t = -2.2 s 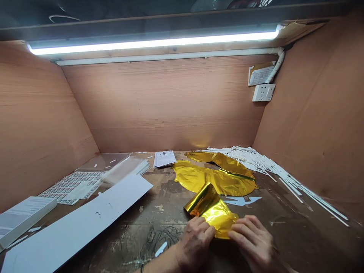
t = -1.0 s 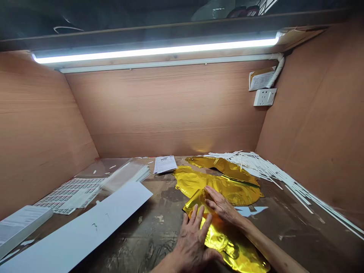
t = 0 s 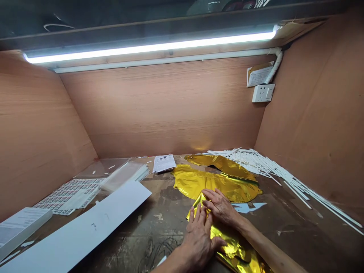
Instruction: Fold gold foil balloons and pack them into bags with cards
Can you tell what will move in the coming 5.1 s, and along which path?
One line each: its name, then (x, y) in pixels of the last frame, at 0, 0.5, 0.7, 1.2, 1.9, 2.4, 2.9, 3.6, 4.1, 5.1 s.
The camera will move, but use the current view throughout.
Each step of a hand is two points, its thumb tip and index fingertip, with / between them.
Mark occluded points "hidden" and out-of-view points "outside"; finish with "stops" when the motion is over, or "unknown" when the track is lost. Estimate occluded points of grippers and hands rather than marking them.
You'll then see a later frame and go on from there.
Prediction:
gold foil balloon: (226, 239) (232, 239) (229, 234) (224, 222) (208, 222) (210, 217) (209, 213) (208, 208) (213, 208) (165, 233)
left hand: (221, 239)/(213, 210) outside/(229, 230) unknown
right hand: (204, 201)/(200, 194) (210, 196)/(205, 193) (244, 212)/(227, 203) (251, 228)/(241, 229) (193, 198)/(199, 201) (205, 191)/(203, 192) (221, 239)/(213, 239) (220, 210)/(218, 211) (217, 200)/(218, 200) unknown

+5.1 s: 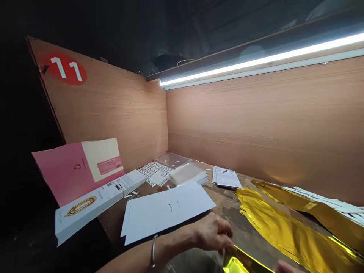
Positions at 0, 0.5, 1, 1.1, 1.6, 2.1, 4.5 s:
gold foil balloon: (242, 263) (265, 272) outside outside outside hidden hidden
white printed packaging card: (169, 208) (164, 206) (239, 260) (246, 257) (244, 249) outside hidden
left hand: (235, 253)/(231, 238) (186, 213)/(183, 209) outside/(256, 272) (242, 270)/(249, 258) (217, 210)/(216, 209) outside (257, 239)/(269, 236)

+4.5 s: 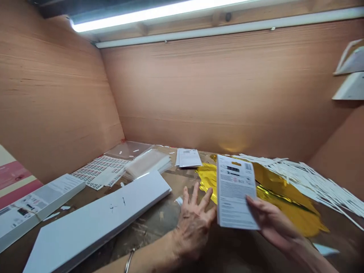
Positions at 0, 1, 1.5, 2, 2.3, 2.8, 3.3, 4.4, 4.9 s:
white printed packaging card: hidden outside outside (237, 271) (244, 265) (232, 255) (228, 268) hidden (217, 214)
clear plastic bag: (188, 199) (204, 225) (203, 218) (224, 237) (241, 241) (231, 236) (228, 266) hidden (219, 220)
left hand: (212, 217)/(222, 211) (207, 226)/(202, 236) (200, 229)/(197, 239) (217, 232)/(210, 229) (239, 243)/(238, 243) (228, 249)/(232, 236) (218, 252)/(224, 247) unknown

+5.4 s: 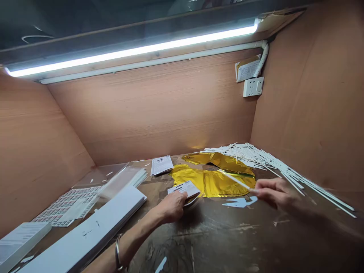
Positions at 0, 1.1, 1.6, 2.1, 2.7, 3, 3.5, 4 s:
white printed packaging card: (185, 193) (177, 216) (178, 215) (178, 215) (178, 214) (178, 215) (175, 217) (175, 218)
clear plastic bag: (185, 195) (178, 222) (178, 220) (180, 220) (180, 220) (177, 220) stops
white straw: (236, 180) (189, 233) hidden hidden hidden hidden hidden hidden
left hand: (181, 206)/(188, 204) (186, 215)/(182, 200) (187, 216)/(183, 201) (188, 216)/(184, 201) (187, 216)/(184, 201) (188, 216)/(184, 201) (180, 213)/(182, 204) (180, 238)/(179, 213)
right hand: (250, 196)/(262, 210) (201, 233)/(196, 235) (200, 230)/(202, 235) unknown

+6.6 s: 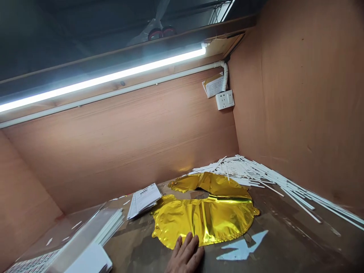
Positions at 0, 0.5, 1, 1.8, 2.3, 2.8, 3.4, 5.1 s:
gold foil balloon: (204, 218) (204, 218) (204, 218) (193, 215) (189, 220) (191, 221) (194, 217) (165, 230)
left hand: outside/(206, 248) outside/(206, 249) outside/(204, 254) (202, 262)/(199, 231) (203, 194)/(206, 195) (208, 196)/(210, 193) (163, 163)/(165, 166) (119, 234)/(124, 236)

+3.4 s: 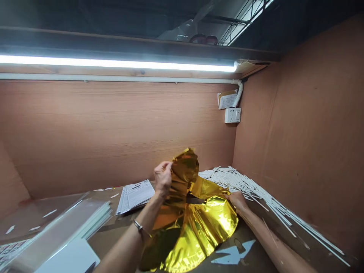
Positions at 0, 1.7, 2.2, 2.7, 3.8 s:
gold foil balloon: (191, 220) (183, 225) (185, 261) outside outside
left hand: (172, 164)/(173, 166) (119, 230)/(125, 233) unknown
right hand: (224, 193)/(225, 194) outside/(220, 262) unknown

